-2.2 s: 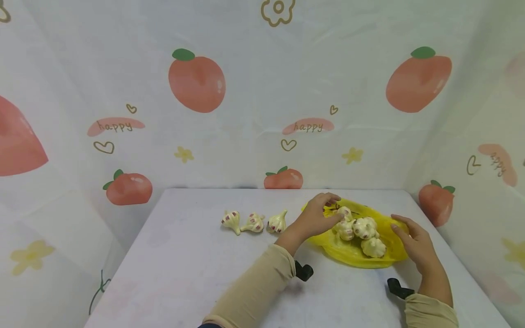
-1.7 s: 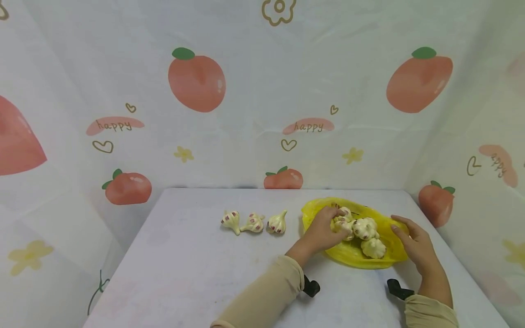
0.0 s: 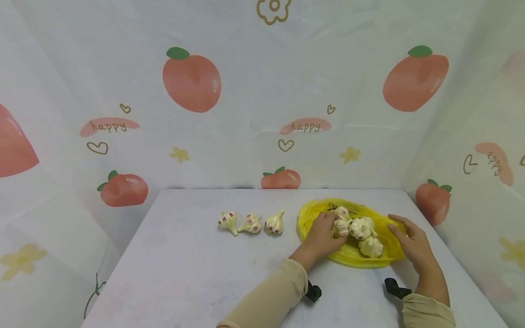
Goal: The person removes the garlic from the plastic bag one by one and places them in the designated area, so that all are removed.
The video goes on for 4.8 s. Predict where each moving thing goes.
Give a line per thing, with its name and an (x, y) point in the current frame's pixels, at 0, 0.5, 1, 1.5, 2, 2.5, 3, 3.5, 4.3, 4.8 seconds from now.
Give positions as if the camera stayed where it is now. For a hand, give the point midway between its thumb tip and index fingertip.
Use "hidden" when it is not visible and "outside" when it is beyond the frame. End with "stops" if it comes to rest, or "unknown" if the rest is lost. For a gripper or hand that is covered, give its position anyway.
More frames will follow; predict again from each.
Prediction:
white garlic bulb: (340, 227) (337, 217) (327, 212) (301, 206) (274, 206) (245, 205) (222, 203) (206, 208) (210, 217) (211, 216)
left hand: (343, 229) (336, 220) (326, 214) (300, 209) (272, 209) (244, 207) (220, 205) (204, 210) (206, 218) (206, 219)

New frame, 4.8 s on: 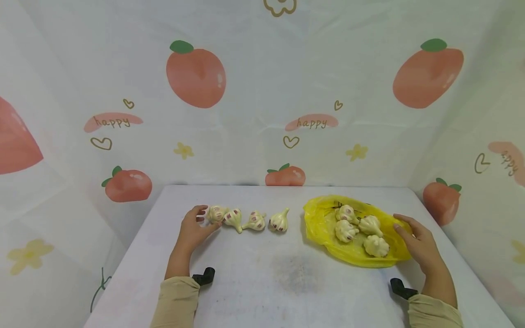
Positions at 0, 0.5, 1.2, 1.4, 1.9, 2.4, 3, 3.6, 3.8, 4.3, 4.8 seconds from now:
left hand: (210, 216) (212, 214) (232, 205) (243, 206) (277, 205) (304, 205) (330, 212) (343, 214) (346, 219) (350, 228) (351, 232)

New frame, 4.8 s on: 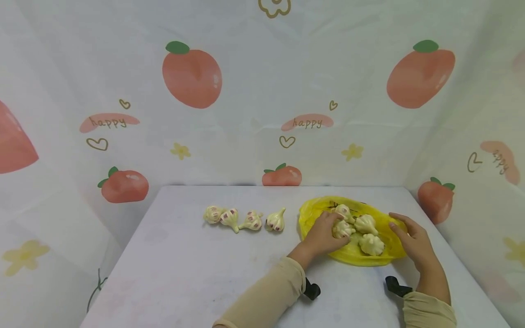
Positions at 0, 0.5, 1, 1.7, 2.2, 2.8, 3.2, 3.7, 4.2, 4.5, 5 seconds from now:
white garlic bulb: (343, 231) (343, 230) (343, 223) (320, 217) (296, 227) (287, 237) (286, 241) stops
left hand: (347, 230) (345, 231) (346, 224) (321, 218) (297, 227) (287, 236) (287, 241) (285, 242) (285, 240) (285, 240) (291, 233)

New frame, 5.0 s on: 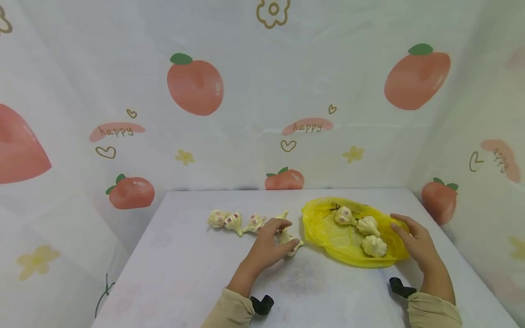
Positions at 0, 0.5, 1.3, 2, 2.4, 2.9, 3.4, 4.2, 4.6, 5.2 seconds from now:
white garlic bulb: (374, 246) (374, 246) (374, 246) (374, 246) (374, 246) (376, 247) (376, 246) (369, 238) (352, 228) (314, 219)
left hand: (294, 235) (321, 232) (349, 230) (362, 220) (370, 234) (375, 244) (375, 249) (365, 234) (347, 222) (306, 212)

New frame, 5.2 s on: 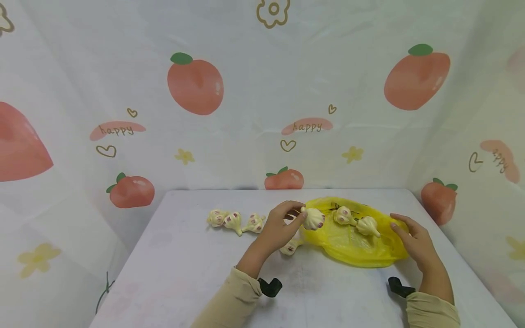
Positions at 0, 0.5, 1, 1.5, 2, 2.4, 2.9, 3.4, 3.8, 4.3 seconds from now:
white garlic bulb: (313, 219) (285, 223) (271, 230) (268, 236) (265, 240) (270, 244) stops
left hand: (305, 212) (276, 218) (260, 227) (260, 232) (259, 233) (259, 232) (267, 230) (285, 220) (302, 214) (322, 204)

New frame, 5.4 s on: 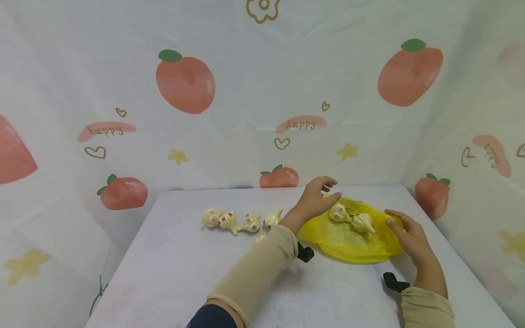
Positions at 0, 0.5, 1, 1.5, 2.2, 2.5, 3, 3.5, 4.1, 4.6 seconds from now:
white garlic bulb: (338, 212) (338, 212) (339, 213) (340, 214) (343, 206) (338, 199) (316, 192) (280, 202) (246, 222) (239, 237)
left hand: (340, 190) (342, 206) (341, 213) (340, 214) (340, 205) (336, 198) (313, 194) (275, 205) (239, 224) (232, 237)

